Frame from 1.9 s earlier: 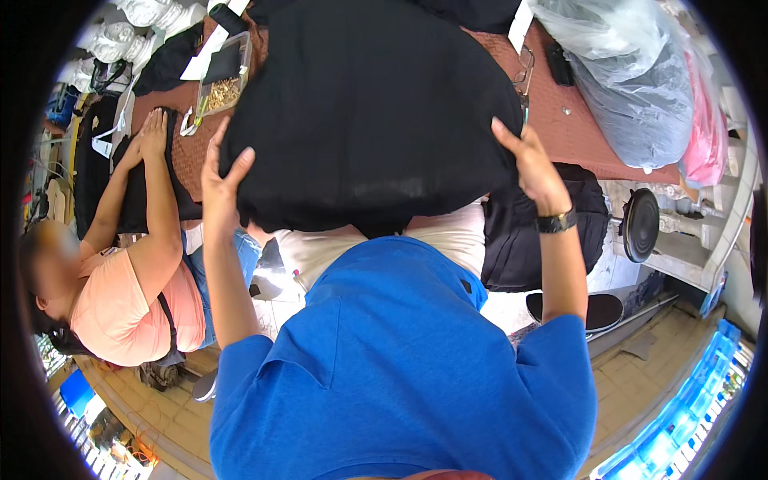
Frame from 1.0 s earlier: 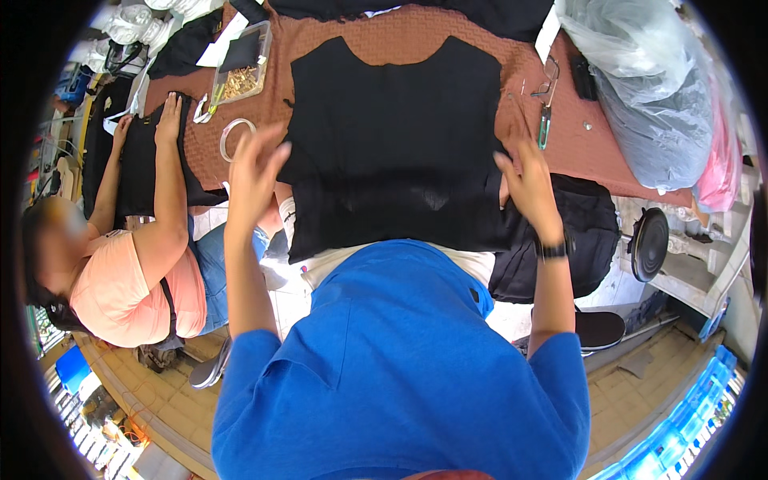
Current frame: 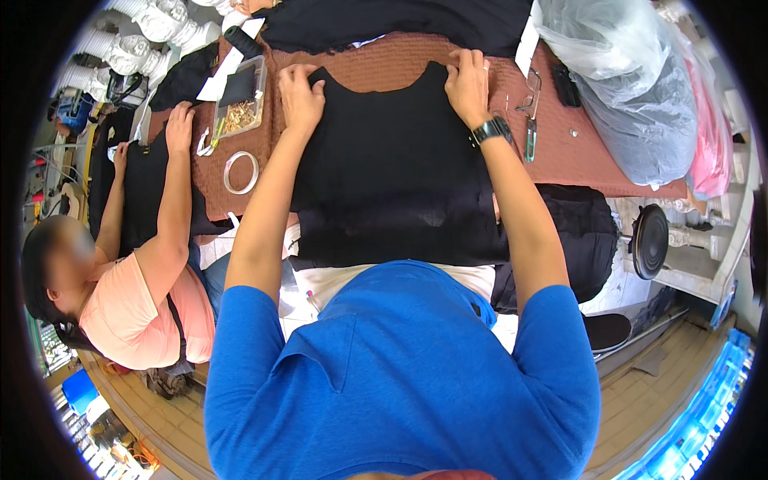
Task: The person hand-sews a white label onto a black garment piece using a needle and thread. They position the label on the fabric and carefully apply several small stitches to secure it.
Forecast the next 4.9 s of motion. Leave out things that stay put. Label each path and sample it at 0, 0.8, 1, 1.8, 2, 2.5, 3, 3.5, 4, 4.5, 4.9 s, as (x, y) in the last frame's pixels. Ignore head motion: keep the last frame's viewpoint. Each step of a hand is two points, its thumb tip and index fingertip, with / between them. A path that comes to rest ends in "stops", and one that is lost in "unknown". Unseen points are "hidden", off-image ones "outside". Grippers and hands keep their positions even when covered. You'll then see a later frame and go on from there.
white notched paper template: (528, 40) (528, 40) (528, 40) (528, 40) (528, 40) (528, 40) (532, 21) (394, 113) (426, 113) (428, 108) (428, 106)
left hand: (318, 79)/(311, 68) (303, 80)/(290, 79) (300, 69)/(291, 70) (313, 65)/(303, 67) (312, 70)/(304, 62) (453, 118)/(451, 92) (455, 114)/(452, 90) (386, 125)/(371, 98) (420, 129)/(416, 105) (423, 120)/(420, 97) (425, 118)/(419, 96)
right hand: (451, 66)/(453, 56) (442, 92)/(442, 73) (438, 96)/(440, 73) (437, 90)/(442, 69) (443, 78)/(446, 67) (450, 79)/(450, 64) (529, 50)/(534, 51) (442, 107)/(446, 87) (450, 77)/(452, 62) stops

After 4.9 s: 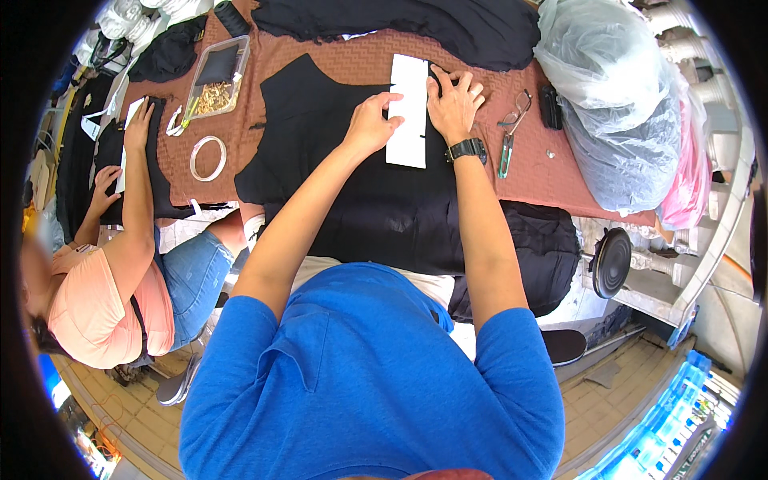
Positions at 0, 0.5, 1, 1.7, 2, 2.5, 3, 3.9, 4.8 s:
left hand: (401, 121)/(399, 99) (387, 172)/(385, 136) (390, 167)/(386, 139) stops

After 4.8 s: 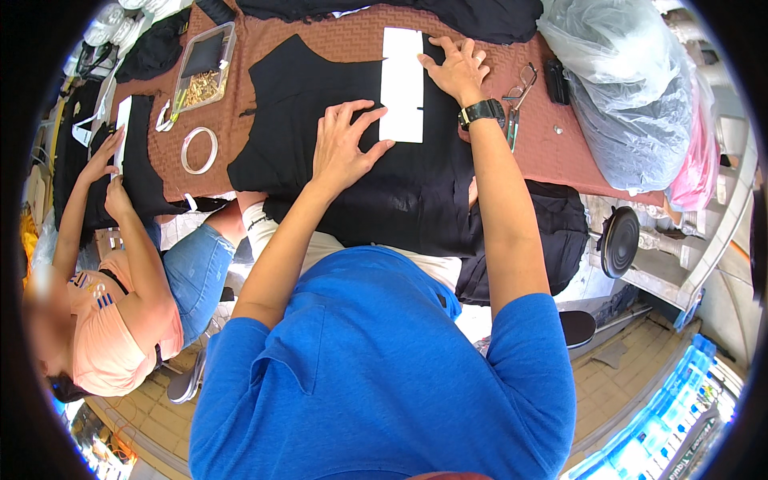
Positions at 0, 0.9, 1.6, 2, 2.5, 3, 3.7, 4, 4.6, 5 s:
right hand: (421, 59)/(435, 40) (419, 58)/(433, 39) (421, 59)/(434, 40) (421, 59)/(435, 40) (420, 58)/(434, 39) (422, 60)/(436, 40) (422, 59)/(436, 41) (420, 58)/(434, 39) (261, 62)/(251, 54) (202, 91)/(202, 90)

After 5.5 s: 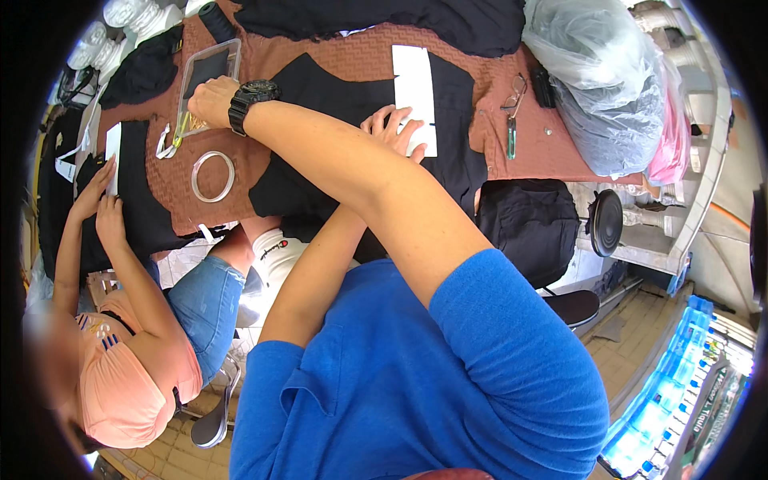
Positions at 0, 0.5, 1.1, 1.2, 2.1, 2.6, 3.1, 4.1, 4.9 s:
small gold metal tag: hidden hidden (410, 118) (433, 129) (433, 124) (432, 124) (429, 123) (436, 125) (436, 125)
right hand: (205, 112)/(206, 110) (202, 106)/(202, 106) (413, 118)/(408, 113) (437, 129)/(432, 122) (440, 128)/(438, 123) (440, 122)/(440, 117) (435, 122)/(440, 117) (271, 95)/(274, 84) (236, 82)/(239, 76)

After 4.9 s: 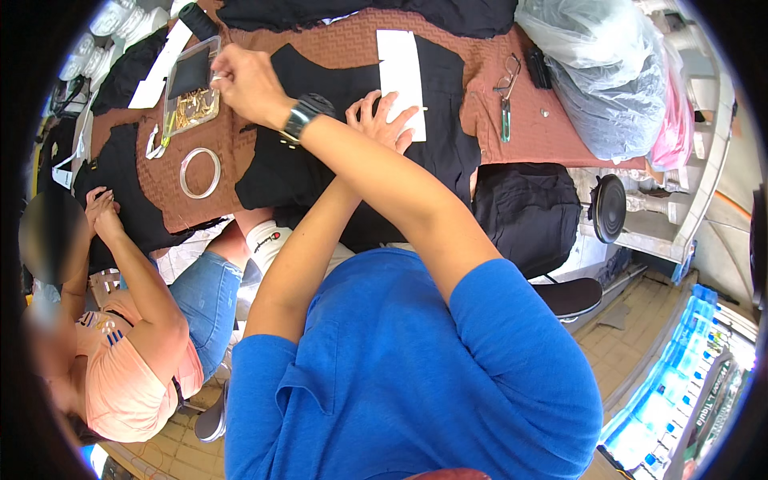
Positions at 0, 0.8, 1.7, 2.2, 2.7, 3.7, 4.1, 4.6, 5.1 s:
small white tape-like label: (217, 79) (417, 106) stops
right hand: (216, 80)/(219, 74) (420, 102)/(419, 98) (421, 99)/(417, 84) (421, 99)/(415, 84) (421, 100)/(416, 85) (421, 98)/(420, 78) (434, 104)/(436, 88) (434, 114)/(429, 102) (433, 120)/(427, 107)

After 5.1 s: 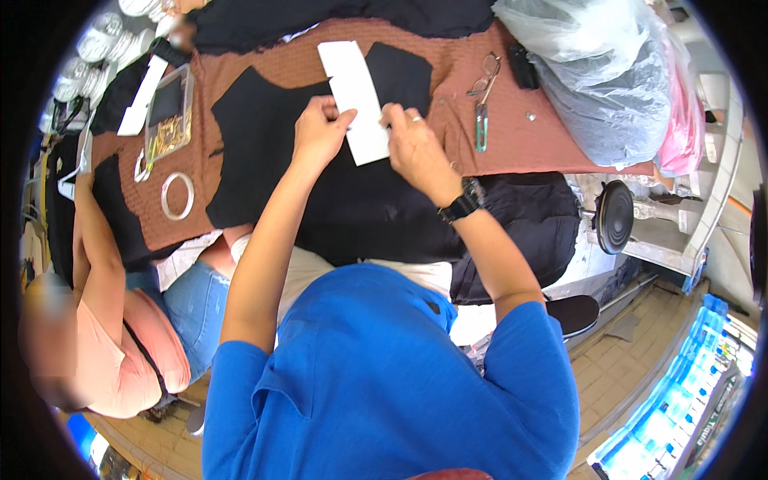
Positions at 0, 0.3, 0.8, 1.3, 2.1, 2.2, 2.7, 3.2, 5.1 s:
white notched paper template: (355, 102) (344, 60) (477, 15) stops
left hand: (352, 113)/(340, 110) (338, 87)/(334, 87) outside (360, 131)/(370, 121) (361, 140)/(379, 123) (359, 140)/(380, 122) (361, 136)/(378, 123) (379, 143)/(382, 127) unknown
right hand: (398, 133)/(389, 119) (393, 136)/(388, 117) (371, 155)/(377, 138) (371, 161)/(380, 143) (375, 161)/(383, 145) (374, 168)/(382, 149) (394, 110)/(397, 101) (388, 113)/(394, 106) (452, 90)/(464, 77)

